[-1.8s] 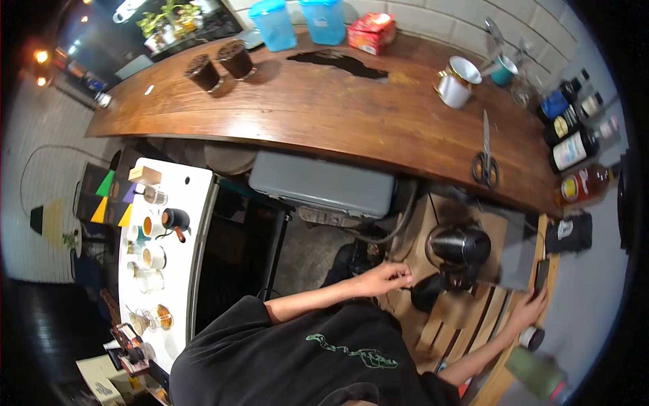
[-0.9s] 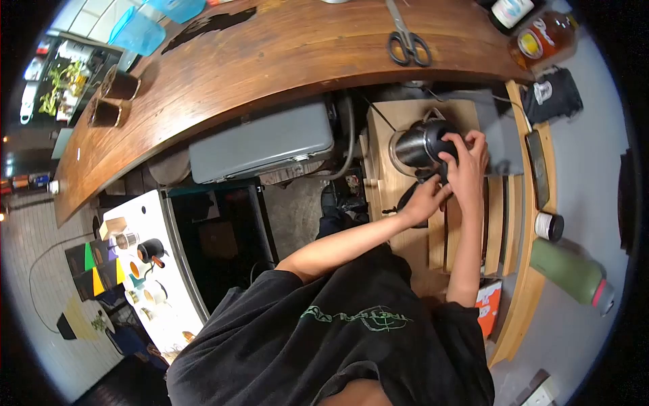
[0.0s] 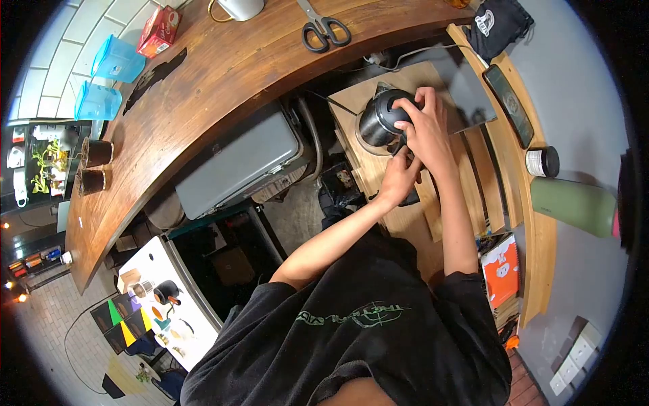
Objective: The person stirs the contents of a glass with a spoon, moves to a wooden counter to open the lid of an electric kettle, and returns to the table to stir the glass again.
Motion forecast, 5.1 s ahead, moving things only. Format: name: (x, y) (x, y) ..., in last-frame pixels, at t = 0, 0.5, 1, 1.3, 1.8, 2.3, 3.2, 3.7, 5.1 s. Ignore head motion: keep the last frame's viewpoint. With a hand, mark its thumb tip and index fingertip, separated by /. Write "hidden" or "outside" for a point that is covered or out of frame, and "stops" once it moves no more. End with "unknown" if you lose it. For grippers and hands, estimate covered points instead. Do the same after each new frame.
black electric kettle lid: (398, 110) (405, 107) (427, 130) (427, 131) (407, 108) (399, 110) (397, 107) stops
left hand: (421, 153)/(418, 157) (420, 155)/(418, 158) (423, 156)/(416, 157) (423, 155)/(418, 161) (422, 151)/(419, 159) (422, 155)/(418, 161) (421, 150)/(421, 159) (421, 153)/(419, 157) (319, 219)/(353, 200)
right hand: (404, 122)/(400, 107) (404, 125)/(408, 110) (423, 148)/(428, 140) (423, 149)/(430, 140) (411, 122)/(412, 110) (393, 116)/(396, 95) (387, 119)/(395, 90) (387, 118)/(395, 90) (321, 222)/(318, 204)

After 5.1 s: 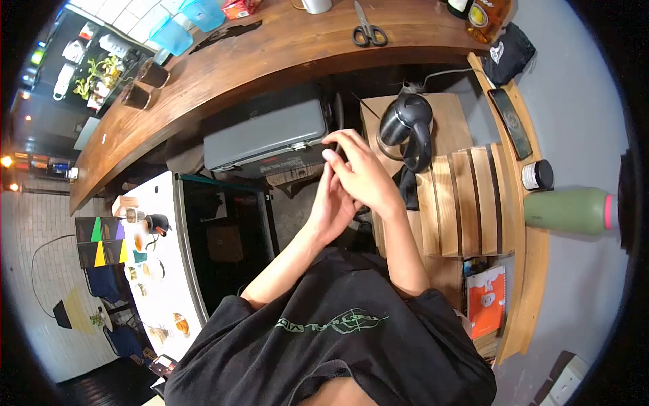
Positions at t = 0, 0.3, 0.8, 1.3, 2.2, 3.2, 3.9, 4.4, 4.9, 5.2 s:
left hand: (326, 163)/(359, 160) (283, 181)/(318, 164) (266, 184)/(287, 164) (221, 247)/(238, 260) (168, 344)/(181, 350) (178, 353)/(175, 361) (175, 335)/(162, 344) (174, 326)/(165, 334) (178, 323)/(171, 328) (177, 324)/(170, 327)
right hand: (328, 153)/(329, 142) (276, 194)/(282, 170) (285, 201)/(286, 170) (235, 190)/(242, 209) (145, 318)/(154, 320) (139, 320)/(149, 319) (144, 320)/(158, 316) (142, 322)/(150, 318) (146, 333)/(144, 331) (149, 336)/(147, 334)

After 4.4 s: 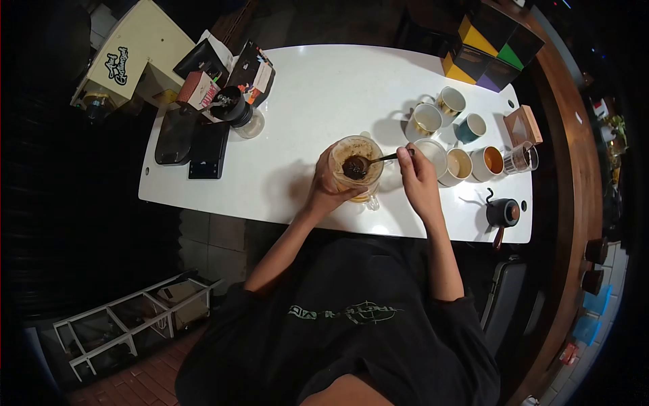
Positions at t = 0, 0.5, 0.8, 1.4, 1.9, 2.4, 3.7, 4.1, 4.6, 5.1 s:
metal spoon: (384, 158) (379, 164) (373, 165) (377, 168) (379, 168) (373, 170) (372, 171) (373, 174) (374, 168) (367, 177)
left hand: (366, 193)/(344, 149) (364, 190)/(351, 159) (364, 189)/(356, 161) (367, 192)/(353, 162) stops
right hand: (400, 148)/(402, 166) (386, 175)/(392, 172) (375, 172)/(382, 172) (394, 169)/(392, 188) (389, 187)/(397, 194) (382, 191)/(393, 195) (380, 183)/(387, 190) (379, 185)/(385, 191) (381, 185)/(389, 191) (376, 193)/(384, 196)

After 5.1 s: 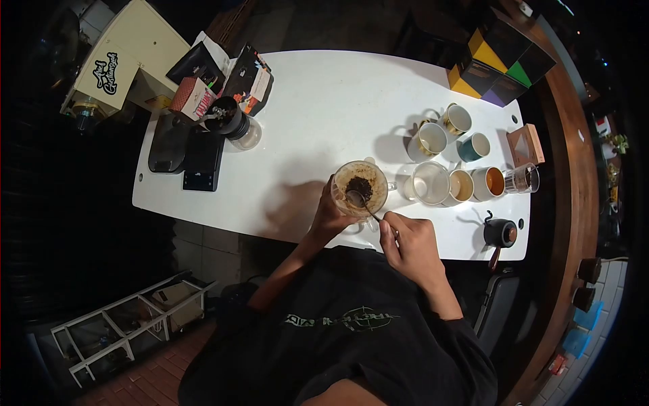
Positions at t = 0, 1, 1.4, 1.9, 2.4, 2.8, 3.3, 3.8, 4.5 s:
metal spoon: (372, 213) (378, 206) (372, 206) (374, 202) (370, 208) (382, 204) (380, 206) (375, 199) (372, 203)
right hand: (379, 226)/(387, 229) (385, 211)/(390, 215) (378, 215)/(386, 219) (378, 210)/(384, 210) (371, 216)/(379, 215) (384, 218)/(393, 210) (380, 213)/(388, 206) (377, 202)/(385, 205) (375, 208)/(384, 210)

